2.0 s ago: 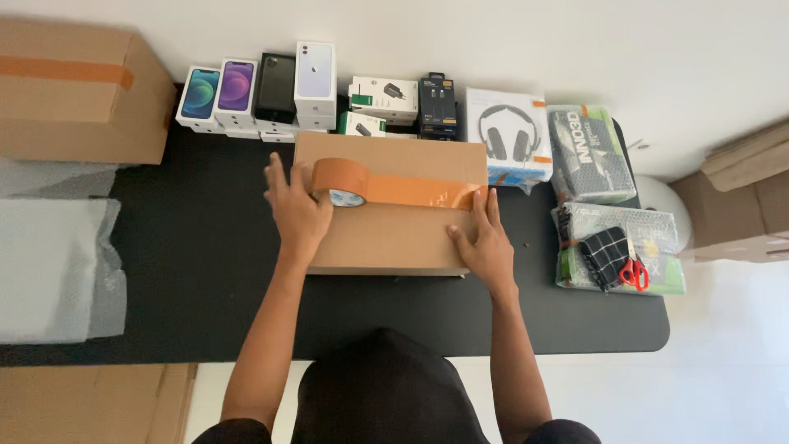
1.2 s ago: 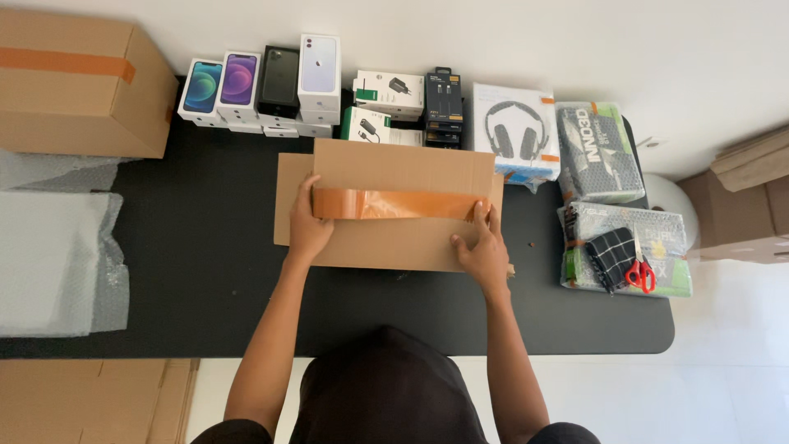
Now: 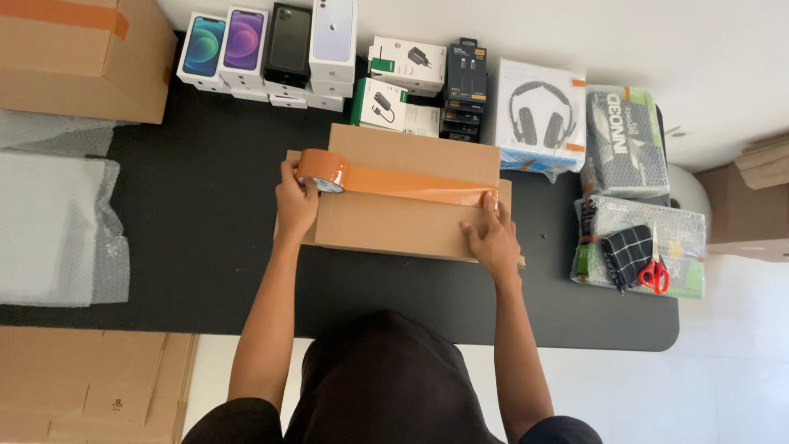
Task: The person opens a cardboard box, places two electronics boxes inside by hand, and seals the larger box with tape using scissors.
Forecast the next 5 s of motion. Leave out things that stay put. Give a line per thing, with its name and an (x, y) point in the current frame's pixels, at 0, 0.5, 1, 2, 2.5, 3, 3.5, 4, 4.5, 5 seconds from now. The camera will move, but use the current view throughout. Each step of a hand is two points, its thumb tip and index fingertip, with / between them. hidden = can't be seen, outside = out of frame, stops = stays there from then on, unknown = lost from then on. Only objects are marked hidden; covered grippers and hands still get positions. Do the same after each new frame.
brown cardboard box: (407, 194) (405, 193) (404, 192) (407, 198) (404, 199) (412, 201) (417, 203) (411, 205) (419, 207) (419, 207)
orange tape roll: (322, 170) (316, 172) (319, 173) (304, 191) stops
red-handled scissors: (655, 268) (655, 268) (655, 268) (655, 268) (655, 268) (655, 268) (655, 268) (655, 268) (656, 266) (633, 226)
left hand: (307, 178)/(304, 166) (304, 177)/(296, 163) (307, 180)/(307, 175) (317, 187)/(300, 182) (311, 197)/(304, 190) (296, 215)/(265, 207) (380, 207)/(358, 172) (372, 202)/(347, 175) (596, 290)/(597, 273) (599, 257)/(607, 240)
right hand: (462, 227)/(486, 195) (381, 221)/(407, 177) (452, 219)/(482, 191) (308, 230)/(334, 177) (310, 228)/(331, 178) (318, 224)/(344, 175) (453, 218)/(484, 186) (551, 218)/(578, 218) (643, 280)/(657, 278) (624, 237)/(630, 234)

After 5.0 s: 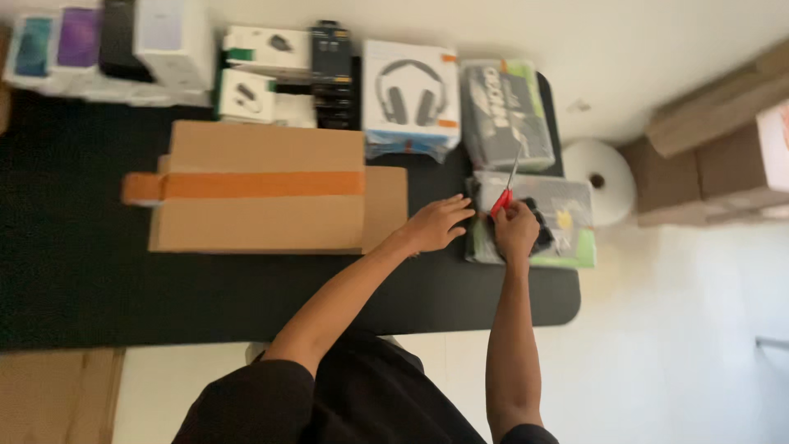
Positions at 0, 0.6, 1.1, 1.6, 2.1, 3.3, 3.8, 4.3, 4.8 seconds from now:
orange tape roll: (142, 189) (157, 195) (157, 193) (157, 193) (97, 178) (440, 268) stops
red-handled scissors: (504, 196) (178, 249) (120, 271) (123, 247) (131, 237) (452, 273) (443, 271) (446, 280) (446, 280)
left hand: (465, 230)/(474, 212) (149, 193)/(120, 176) (150, 186)/(151, 183) (150, 187)/(156, 186) (66, 174)/(87, 175) (431, 289)/(425, 273) (426, 284)/(434, 260) (284, 201)/(290, 192) (169, 195)/(180, 194)
right hand: (500, 209)/(509, 206) (185, 249)/(192, 254) (129, 274)/(141, 283) (127, 243)/(145, 254) (132, 242)/(146, 240) (445, 289)/(457, 287) (435, 289)/(445, 280) (334, 200)/(337, 199) (187, 212)/(185, 189)

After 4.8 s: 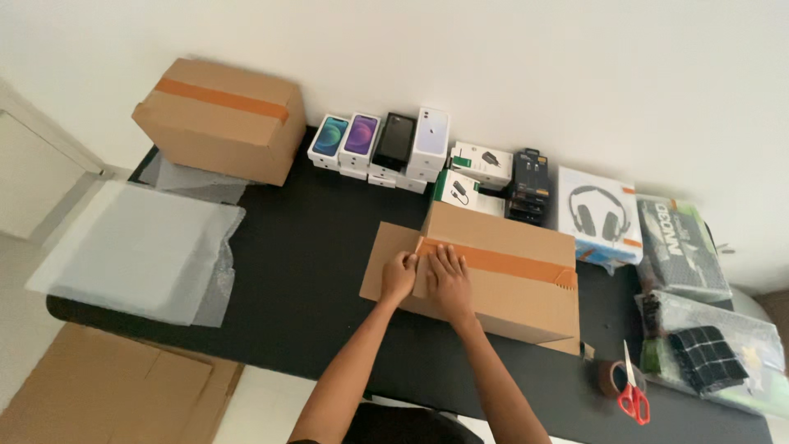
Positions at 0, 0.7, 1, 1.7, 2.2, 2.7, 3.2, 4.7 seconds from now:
brown cardboard box: (493, 270) (491, 269) (493, 268) (487, 271) (532, 216) (490, 247) (469, 263) (480, 262)
left hand: (416, 255)/(414, 256) (415, 243)/(413, 248) (402, 248)/(388, 238) (426, 245)/(414, 248) (386, 214)/(407, 232) (402, 268)/(412, 246) (378, 268)/(384, 262) (426, 298)/(396, 241)
right hand: (429, 272)/(430, 253) (424, 276)/(427, 252) (450, 277)/(456, 255) (554, 268)/(556, 272) (685, 270)/(641, 248) (563, 313)/(561, 288) (534, 325)/(535, 309) (532, 325)/(566, 274)

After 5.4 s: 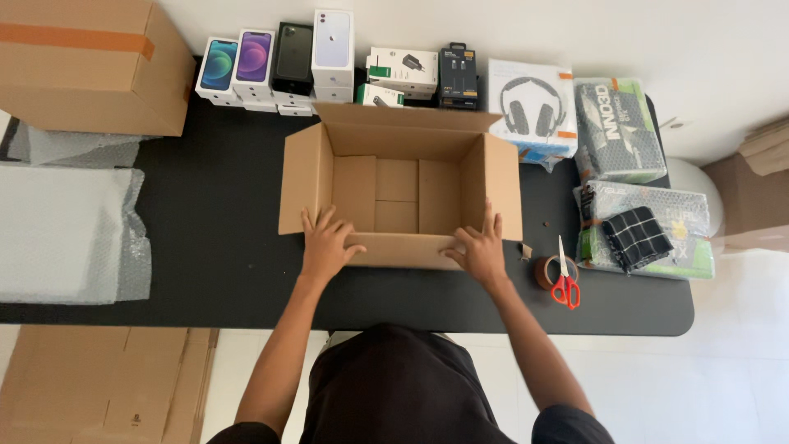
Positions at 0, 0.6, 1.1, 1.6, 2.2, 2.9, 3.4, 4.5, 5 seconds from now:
brown cardboard box: (399, 194) (401, 195) (398, 210) (393, 197) stops
black checked cloth: (636, 238) (636, 238) (636, 238) (636, 238) (636, 238) (633, 239) (628, 237) (558, 127) (558, 127)
left hand: (363, 246)/(352, 233) (382, 165)/(391, 122) (380, 144)/(379, 139) (448, 171)/(448, 145) (542, 296)/(526, 265) (603, 245)/(589, 234) (608, 234)/(598, 216) (573, 199)/(557, 196) (598, 231)/(575, 221)
right hand: (444, 255)/(456, 237) (436, 177)/(440, 133) (448, 150)/(449, 144) (449, 175)/(447, 158) (535, 251)/(511, 275) (643, 221)/(656, 224) (639, 239)/(649, 236) (617, 186)/(630, 173) (677, 242)/(686, 249)

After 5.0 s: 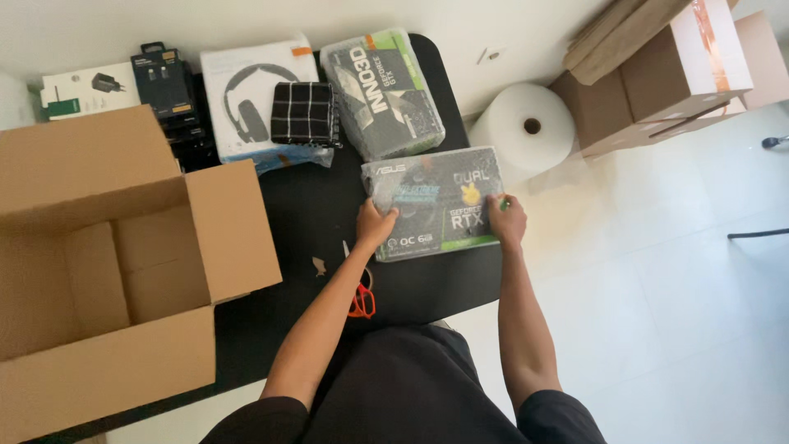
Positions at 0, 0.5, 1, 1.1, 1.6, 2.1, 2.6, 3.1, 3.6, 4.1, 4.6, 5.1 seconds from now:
bubble-wrapped ASUS RTX graphics card box: (435, 203) (348, 190) (39, 293) (29, 301) (70, 280) (128, 264) (95, 274) (82, 288) (41, 308) stops
bubble-wrapped INNO3D graphics card box: (382, 95) (382, 95) (382, 95) (382, 95) (382, 95) (382, 95) (382, 95) (382, 95) (382, 95) (382, 95) (382, 95) (345, 113)
left hand: (396, 213)/(378, 204) (288, 204)/(258, 174) outside outside (45, 280)/(6, 257) (128, 270)/(98, 246) (156, 277)/(139, 227) (132, 300)/(98, 248) (117, 268)/(115, 243) (170, 336)/(174, 287) (300, 262)/(288, 222) (340, 227)/(330, 206)
right hand: (489, 195)/(504, 196) (441, 174)/(459, 175) (184, 245)/(210, 224) (161, 265)/(187, 231) (169, 270)/(182, 233) (191, 270)/(190, 242) (151, 285)/(131, 239) (161, 288)/(190, 223) (117, 276)/(150, 241) (175, 263)/(209, 263) (302, 185)/(287, 198) (376, 179)/(380, 152)

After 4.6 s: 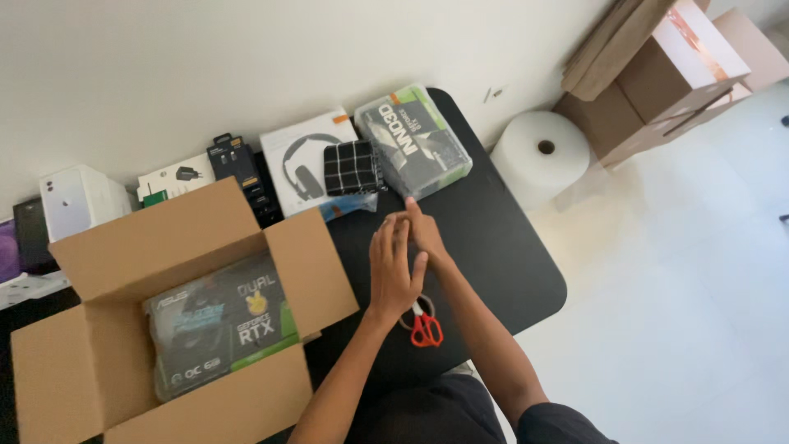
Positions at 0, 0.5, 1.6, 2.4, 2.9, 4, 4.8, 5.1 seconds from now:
brown cardboard box: (191, 327) (191, 327) (191, 327) (191, 327) (191, 327) (191, 327) (249, 299) (205, 327)
bubble-wrapped INNO3D graphics card box: (413, 141) (414, 147) (459, 213) (283, 226) (262, 284) (264, 292) stops
left hand: (423, 250)/(407, 222) (425, 240)/(411, 227) (412, 227)/(399, 222) (201, 256)/(188, 258) (207, 306)/(201, 309) (276, 302)/(253, 279) (144, 345)/(148, 352) (60, 360)/(112, 345)
right hand: (404, 198)/(386, 216) (449, 194)/(447, 172) (504, 205)/(513, 206) (355, 213)/(366, 209) (309, 271)/(320, 236) (280, 304)/(288, 261) (400, 234)/(413, 240) (403, 222)/(389, 230)

